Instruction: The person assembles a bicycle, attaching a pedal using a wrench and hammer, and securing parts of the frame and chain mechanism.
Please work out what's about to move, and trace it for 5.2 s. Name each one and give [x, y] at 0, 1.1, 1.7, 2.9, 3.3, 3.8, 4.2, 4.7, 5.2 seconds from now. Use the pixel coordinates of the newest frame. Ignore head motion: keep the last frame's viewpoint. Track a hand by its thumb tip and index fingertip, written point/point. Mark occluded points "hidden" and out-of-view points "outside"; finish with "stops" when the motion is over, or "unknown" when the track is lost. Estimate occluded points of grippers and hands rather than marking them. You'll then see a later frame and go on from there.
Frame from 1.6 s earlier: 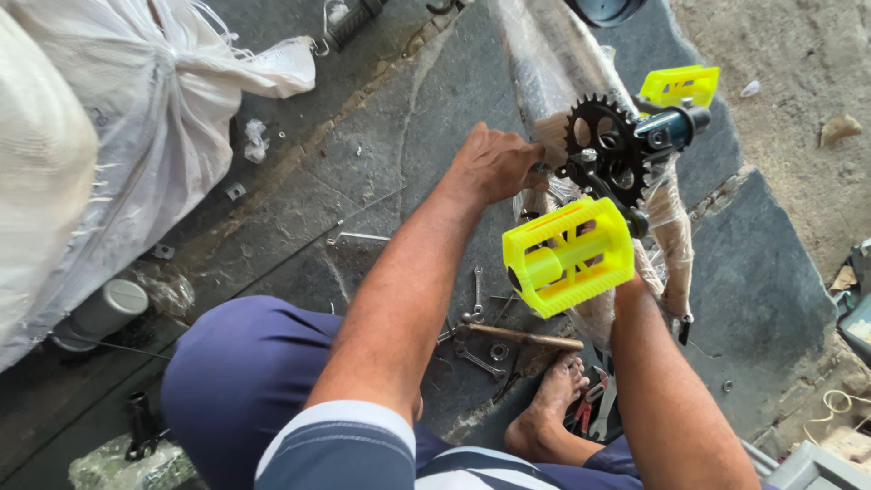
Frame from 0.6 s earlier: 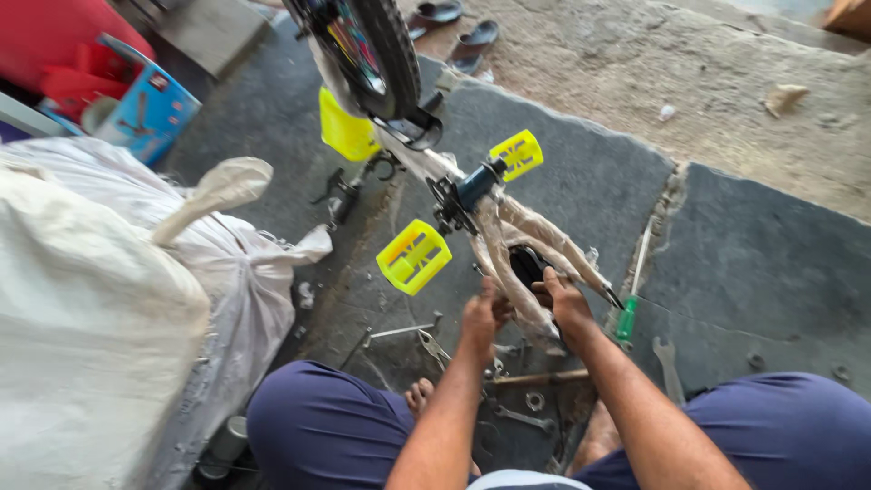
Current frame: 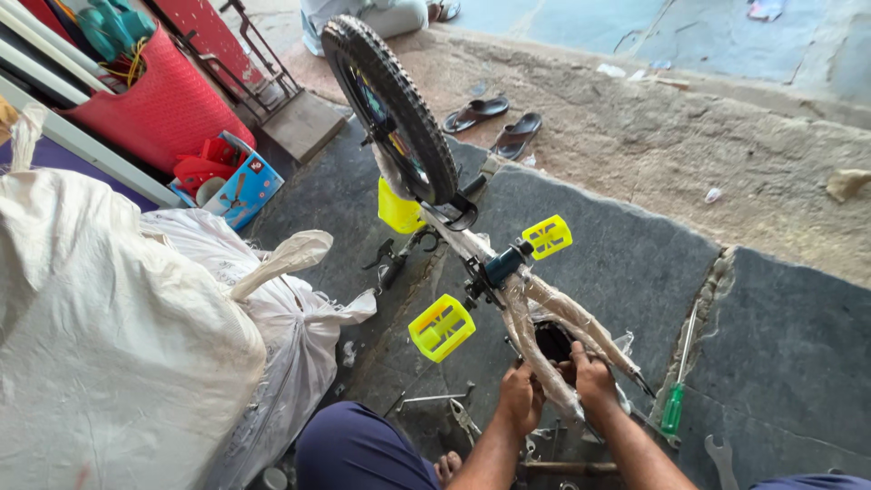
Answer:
black plastic mudguard: [553, 342] [541, 357] [541, 357] [541, 357] [541, 357] [541, 357] [541, 357] [567, 378] [567, 386]
left hand: [531, 356]/[541, 354] [382, 361]/[384, 359] [489, 369]/[481, 354] [501, 379]/[507, 362] [499, 374]/[504, 366] [510, 376]/[505, 364] [512, 374]/[501, 346] [559, 364]/[541, 357] [562, 366]/[548, 355]
right hand: [578, 344]/[563, 357] [545, 470]/[553, 462] [521, 433]/[519, 424] [518, 386]/[516, 382] [507, 397]/[504, 390] [499, 378]/[498, 376] [506, 373]/[501, 376] [502, 383]/[499, 384] [474, 376]/[472, 371]

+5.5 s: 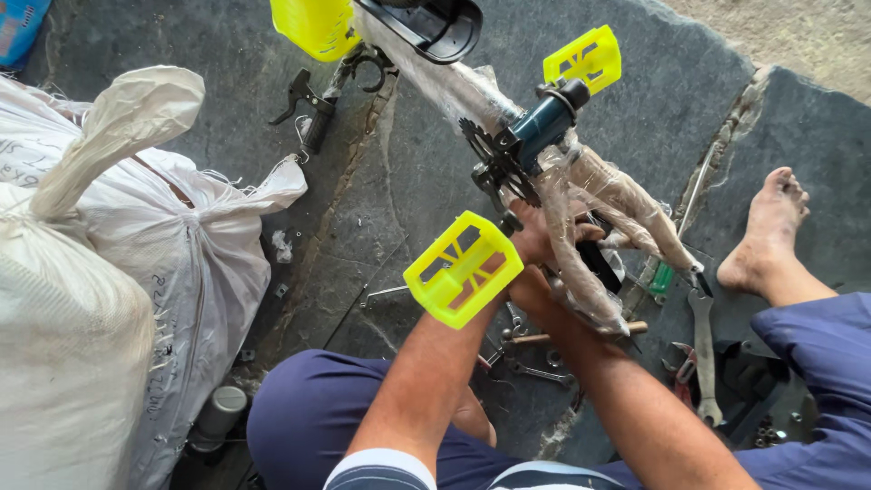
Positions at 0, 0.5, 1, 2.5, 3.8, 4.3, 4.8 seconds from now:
black plastic mudguard: [596, 259] [595, 258] [594, 264] [608, 245] [588, 230] [591, 224] [594, 234]
left hand: [588, 238]/[587, 221] [590, 231]/[587, 216] [592, 227]/[586, 215] [534, 240]/[554, 249] [555, 243]/[555, 223] [525, 232]/[532, 228] [526, 237]/[547, 234]
right hand: [494, 258]/[488, 252] [525, 283]/[515, 290] [522, 277]/[510, 285] [678, 330]/[672, 301] [611, 223]/[610, 207] [615, 225]/[610, 211] [608, 231]/[613, 205]

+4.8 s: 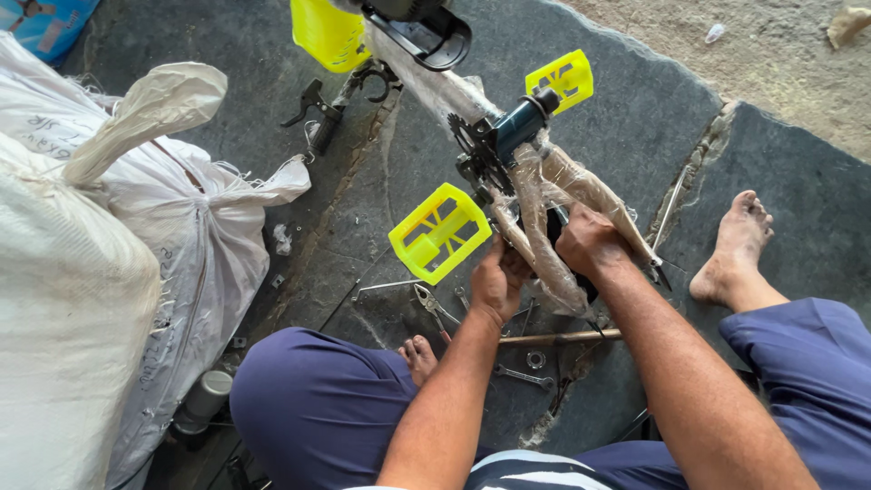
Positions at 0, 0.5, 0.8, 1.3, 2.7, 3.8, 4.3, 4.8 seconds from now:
left hand: [497, 235]/[516, 233] [499, 240]/[518, 235] [505, 238]/[520, 238] [499, 236]/[511, 232] [445, 204]/[454, 206] [513, 238]/[519, 241] [212, 484]/[196, 464] [311, 457]/[303, 452]
right hand: [572, 233]/[578, 212] [575, 231]/[580, 210] [576, 229]/[580, 214] [576, 228]/[578, 214] [577, 231]/[574, 220] [584, 270]/[586, 251] [600, 232]/[603, 216] [577, 269]/[589, 240]

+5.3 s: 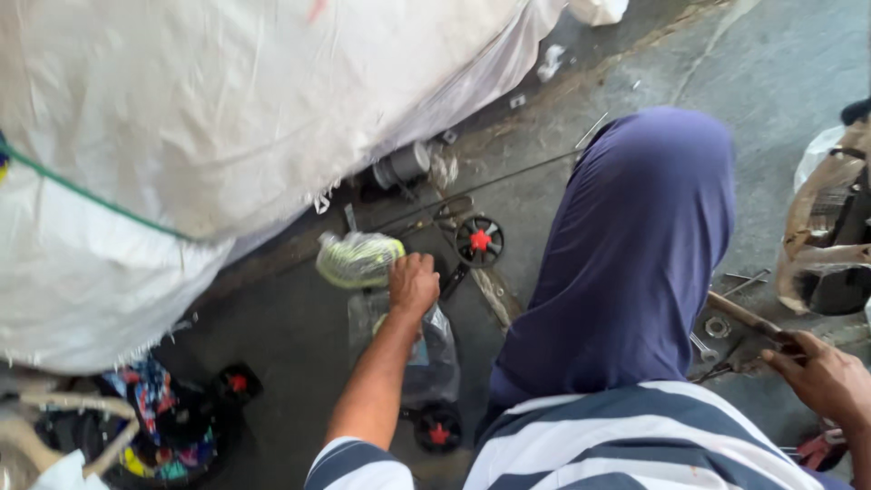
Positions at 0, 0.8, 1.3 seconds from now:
left hand: [439, 271]/[431, 262] [501, 153]/[486, 158] unknown
right hand: [763, 352]/[783, 338] [660, 405]/[673, 386] [790, 479]/[802, 422]

